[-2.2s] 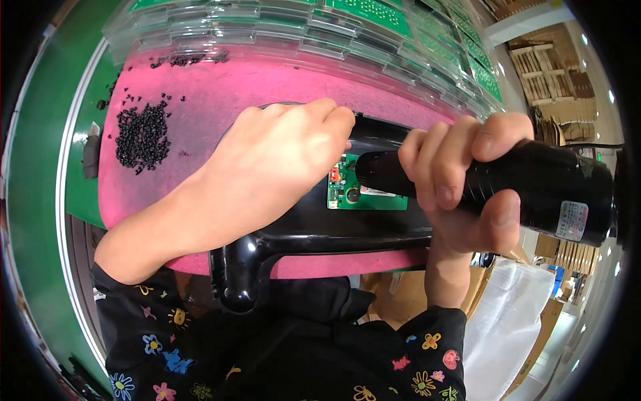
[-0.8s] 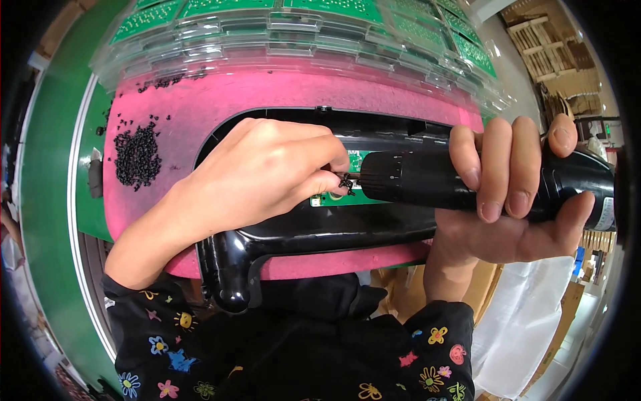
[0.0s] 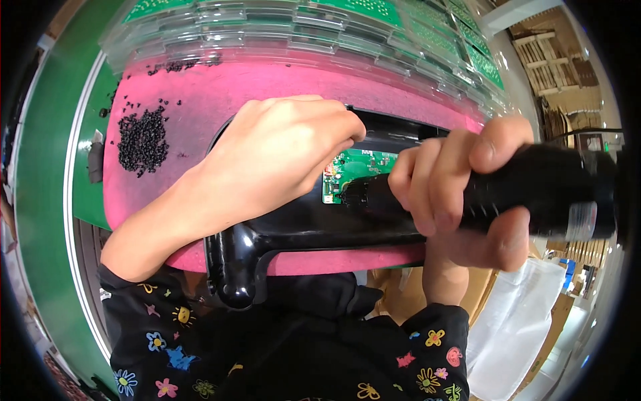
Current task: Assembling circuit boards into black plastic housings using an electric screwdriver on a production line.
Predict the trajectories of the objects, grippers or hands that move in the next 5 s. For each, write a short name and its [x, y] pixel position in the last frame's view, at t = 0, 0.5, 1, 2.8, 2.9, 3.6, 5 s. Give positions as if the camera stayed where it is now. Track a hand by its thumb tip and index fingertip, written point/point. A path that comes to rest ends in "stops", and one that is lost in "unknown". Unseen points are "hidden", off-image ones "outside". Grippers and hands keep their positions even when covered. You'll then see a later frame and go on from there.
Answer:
black electric screwdriver: [486, 192] [483, 218] [498, 200] [522, 203] [521, 203] [525, 193] [472, 113]
black plastic housing: [349, 215] [349, 215] [349, 215] [349, 215] [349, 215] [349, 215] [370, 187]
left hand: [340, 145]/[349, 130] [336, 156]/[341, 144] [339, 167]/[363, 154] [344, 157]/[331, 98] [335, 141]/[329, 93] [354, 125]/[376, 51] [317, 97]/[336, 84]
right hand: [540, 226]/[487, 129] [409, 338]/[407, 202] [571, 252]/[543, 164] [549, 241]/[533, 173] [548, 238]/[531, 171] [525, 227]/[503, 156] [505, 115]/[526, 128]

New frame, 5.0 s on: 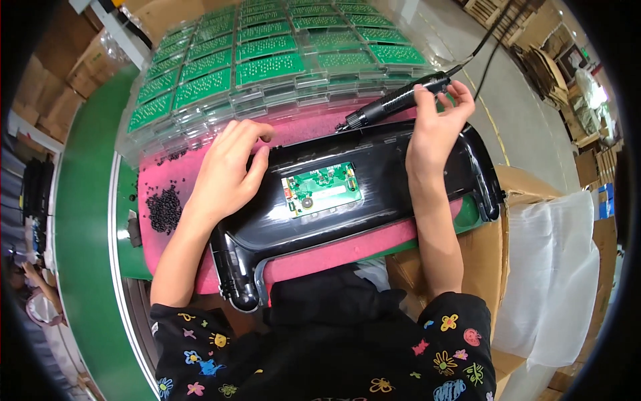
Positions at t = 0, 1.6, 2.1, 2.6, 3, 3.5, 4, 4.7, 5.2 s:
white foam sheet: [556, 271] [549, 278] [569, 275] [545, 282] [509, 387] outside outside outside [429, 395]
clear plastic bag: hidden hidden hidden hidden hidden outside outside outside [351, 351]
right hand: [416, 84]/[450, 81] [540, 272]/[547, 268] unknown

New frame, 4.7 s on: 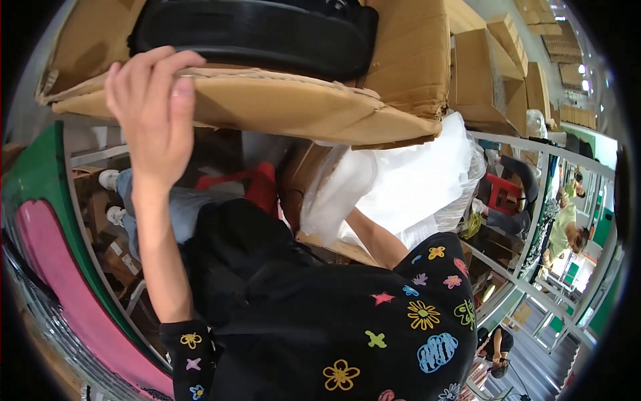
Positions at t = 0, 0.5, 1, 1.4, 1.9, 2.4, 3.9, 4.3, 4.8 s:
white foam sheet: [401, 190] [379, 201] [371, 207] [371, 207] [371, 207] [371, 207] [371, 207] [430, 181] [433, 171]
clear plastic bag: [325, 190] [326, 180] [350, 172] [328, 193] [322, 198] [320, 201] [310, 163] [305, 170] [317, 165]
left hand: [186, 78]/[190, 55] [311, 209]/[304, 189] [333, 207]/[346, 203] [305, 225]/[314, 225] [302, 232]/[307, 230] [302, 233]/[300, 227] [284, 187]/[294, 167] [281, 179]/[281, 162] [281, 170]/[280, 158]
right hand: [379, 211]/[389, 193] [344, 220]/[346, 207] [338, 189]/[350, 183] [330, 239]/[323, 224] [321, 237]/[319, 229] [318, 258]/[317, 252] [320, 194]/[324, 191] [352, 186]/[360, 164] [341, 185]/[340, 177]

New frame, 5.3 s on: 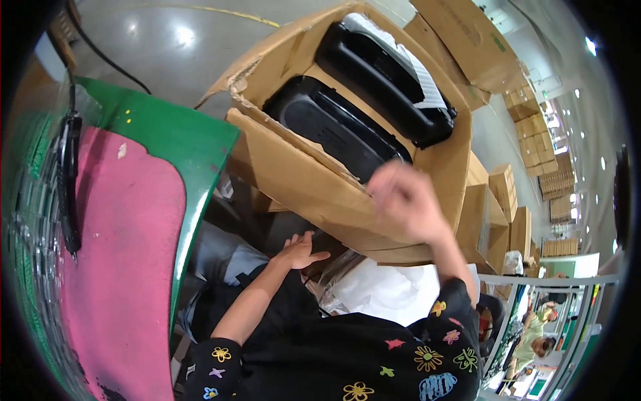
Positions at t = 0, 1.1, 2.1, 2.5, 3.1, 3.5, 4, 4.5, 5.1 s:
black plastic housing: [335, 128] [178, 210] [127, 285] [135, 286] stops
green circuit board: hidden hidden [28, 282] [54, 345] [115, 346] [102, 318] [107, 303] [111, 302] [108, 306]
left hand: [326, 255]/[312, 239] [135, 389]/[111, 376] [92, 341]/[79, 330] [91, 359]/[57, 331] [144, 364]/[102, 334] [133, 347]/[95, 321] [132, 337]/[97, 312] [131, 334]/[97, 311] [107, 380]/[96, 379]
right hand: [370, 205]/[365, 198] [213, 249]/[210, 234] [23, 263]/[21, 265] [67, 313]/[54, 332] [123, 292]/[115, 295] [136, 289]/[93, 274] [134, 273]/[97, 262] [136, 268]/[99, 260] [87, 105]/[71, 87]

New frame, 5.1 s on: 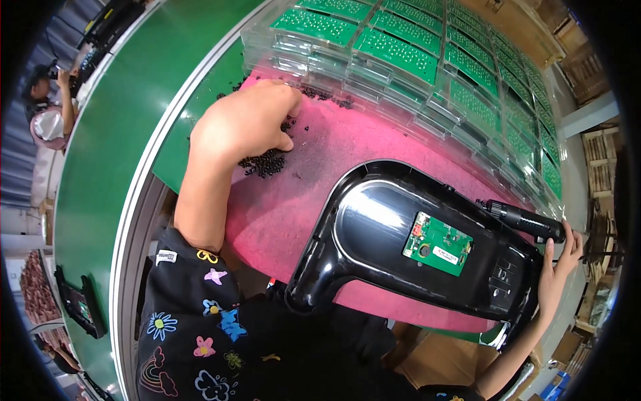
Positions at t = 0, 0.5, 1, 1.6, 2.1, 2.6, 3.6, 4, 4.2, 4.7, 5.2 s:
black electric screwdriver: [526, 221] [532, 205] [553, 200] [539, 262] [539, 276] [532, 280] [547, 267] [544, 259] [542, 254] [533, 274] [520, 280]
small bunch of black screws: hidden hidden [352, 105] [452, 241] [457, 246] [452, 248] [484, 250] [484, 249] [477, 247] [459, 243] [443, 250]
left hand: [291, 134]/[292, 110] [286, 119]/[290, 111] [331, 110]/[337, 101] [431, 234]/[439, 226] [425, 234]/[443, 214] [423, 229]/[439, 216] [401, 212]/[420, 206] [383, 227]/[422, 231] [380, 223]/[419, 228] [416, 238]/[443, 223] [420, 247]/[445, 231]
right hand: [555, 240]/[570, 223] [555, 205]/[584, 216] [560, 175]/[560, 152] [573, 274]/[578, 232] [568, 308]/[579, 285] [556, 324]/[574, 293] [572, 277]/[570, 238] [563, 266]/[550, 233] [552, 254]/[539, 216] [568, 312]/[577, 279] [545, 337]/[566, 299]

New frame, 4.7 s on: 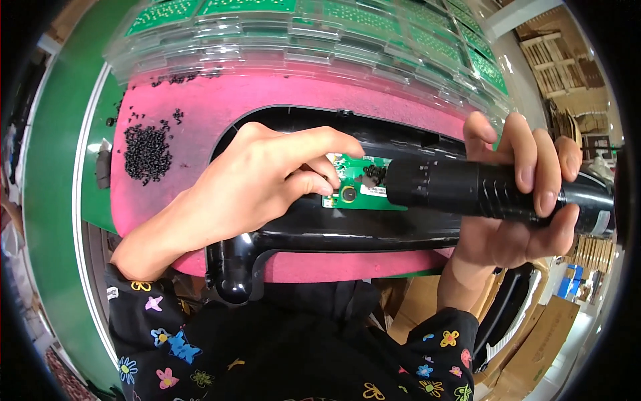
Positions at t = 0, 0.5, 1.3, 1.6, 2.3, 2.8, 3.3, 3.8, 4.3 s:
black electric screwdriver: [496, 190] [478, 210] [465, 184] [474, 186] [450, 114] [477, 211] [469, 223] [474, 206] [440, 218]
small bunch of black screws: [374, 173] [349, 190] [354, 178] [355, 173] [344, 184] [336, 192] [333, 195] [337, 198] hidden
left hand: [327, 185]/[352, 155] [334, 194]/[355, 165] [318, 181]/[326, 162] [314, 149]/[313, 143] [315, 174]/[309, 162] [322, 184]/[325, 169] [319, 188]/[325, 176] [331, 177]/[326, 167] [328, 158]/[317, 147]
right hand: [572, 228]/[569, 176] [548, 272]/[563, 208] [540, 220]/[540, 158] [520, 209]/[527, 154] [402, 133]/[405, 81] [568, 266]/[575, 185] [550, 312]/[571, 217] [517, 243]/[505, 155] [402, 270]/[417, 170]

